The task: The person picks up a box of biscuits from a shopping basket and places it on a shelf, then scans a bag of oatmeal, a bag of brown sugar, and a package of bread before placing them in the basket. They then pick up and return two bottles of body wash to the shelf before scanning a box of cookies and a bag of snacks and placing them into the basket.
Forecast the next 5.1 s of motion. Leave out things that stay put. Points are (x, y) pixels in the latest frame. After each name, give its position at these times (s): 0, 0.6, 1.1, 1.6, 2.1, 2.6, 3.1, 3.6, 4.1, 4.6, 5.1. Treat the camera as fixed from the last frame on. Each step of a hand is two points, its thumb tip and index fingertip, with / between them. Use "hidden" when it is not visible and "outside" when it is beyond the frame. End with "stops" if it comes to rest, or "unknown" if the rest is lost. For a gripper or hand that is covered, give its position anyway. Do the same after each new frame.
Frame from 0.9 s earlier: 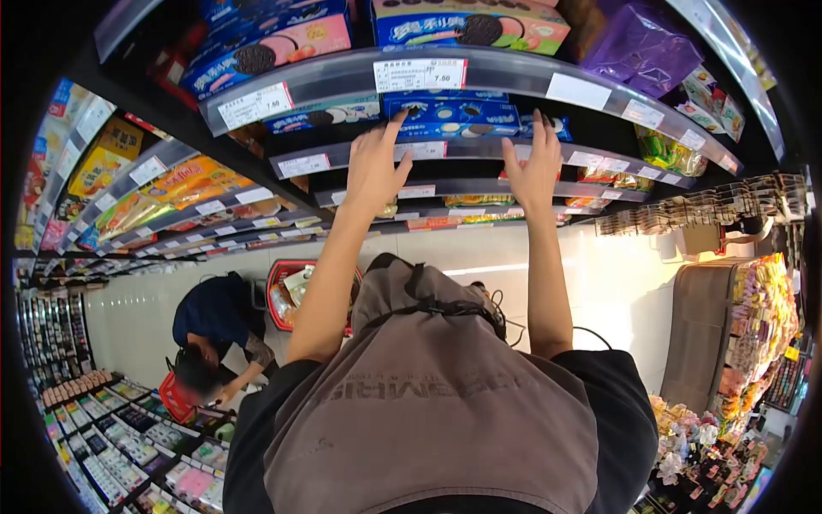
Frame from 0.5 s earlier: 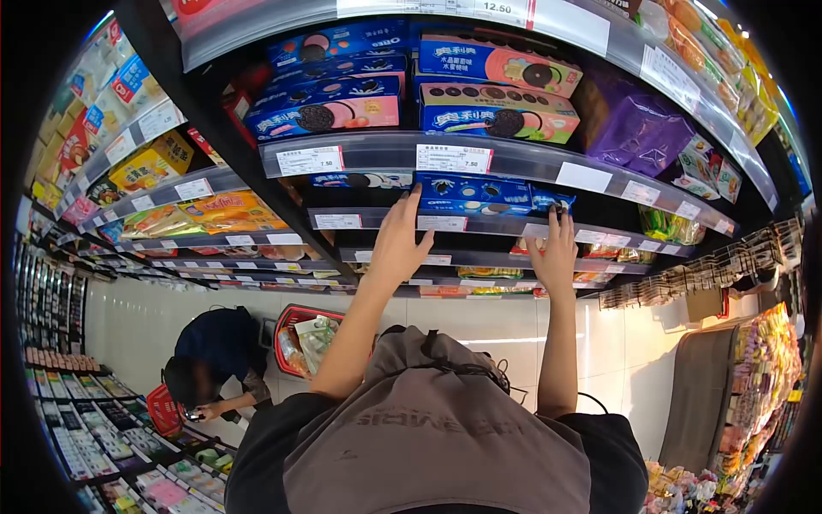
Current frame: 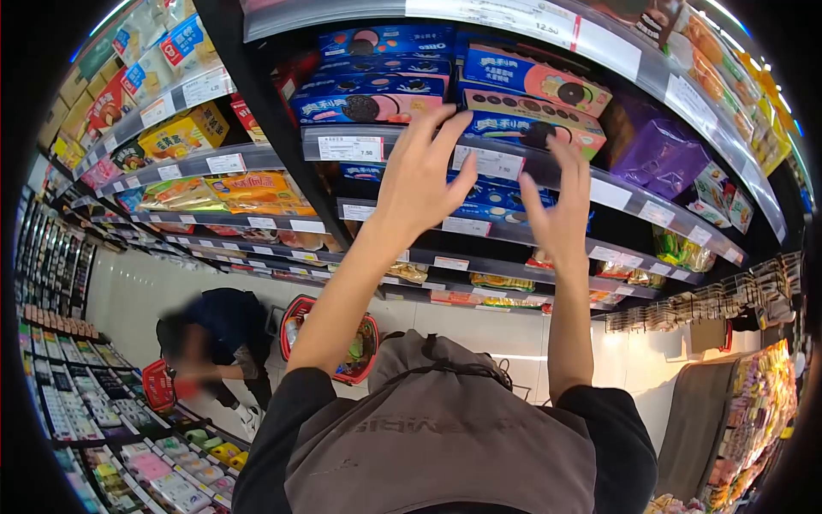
blue, pink and green Oreo cookie box: (529, 122) (539, 123) (475, 310) (504, 337) (470, 315) (439, 296) (460, 275) (433, 311) (380, 323) (346, 333) hidden
black handheld barcode scanner: hidden hidden hidden hidden hidden (492, 360) (469, 348) (478, 360) (459, 359) (441, 357) hidden
left hand: (470, 154)/(467, 116) (506, 138)/(506, 94) (436, 297)/(436, 278) (495, 284)/(496, 272) (424, 271)/(446, 276) (380, 313)/(434, 310) (430, 300)/(461, 292) (423, 318)/(423, 309) (353, 306)/(359, 313) (333, 324)/(344, 330) (362, 338)/(360, 343)
right hand: (530, 178)/(557, 141) (554, 178)/(593, 143) (561, 344)/(570, 268) (547, 375)/(576, 339) (476, 399)/(485, 405) (484, 364)/(482, 373) (484, 379)/(480, 367) (471, 370)/(478, 377) (407, 300)/(406, 309) (362, 321)/(367, 323) (447, 375)/(453, 382)

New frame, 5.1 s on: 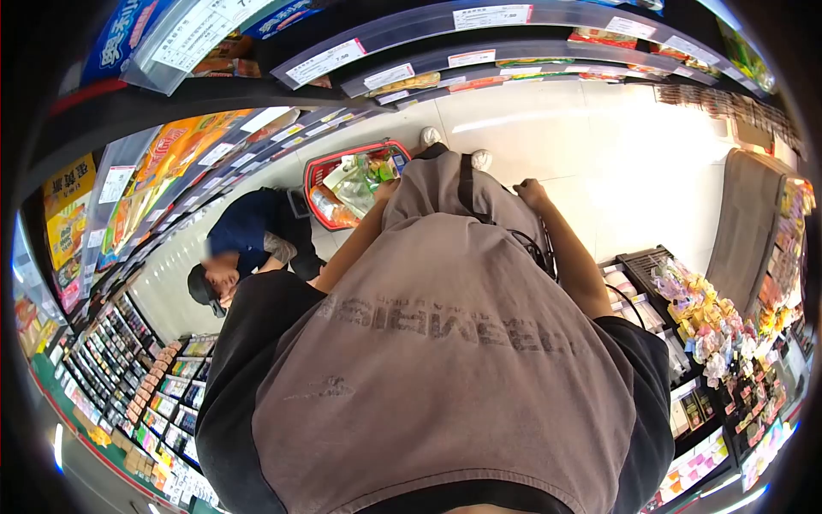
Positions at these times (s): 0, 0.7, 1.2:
left hand: (399, 177)/(399, 182) (394, 149)/(397, 152) (316, 108)/(314, 103)
right hand: (511, 185)/(519, 190) (505, 153)/(513, 155) (481, 131)/(488, 135)

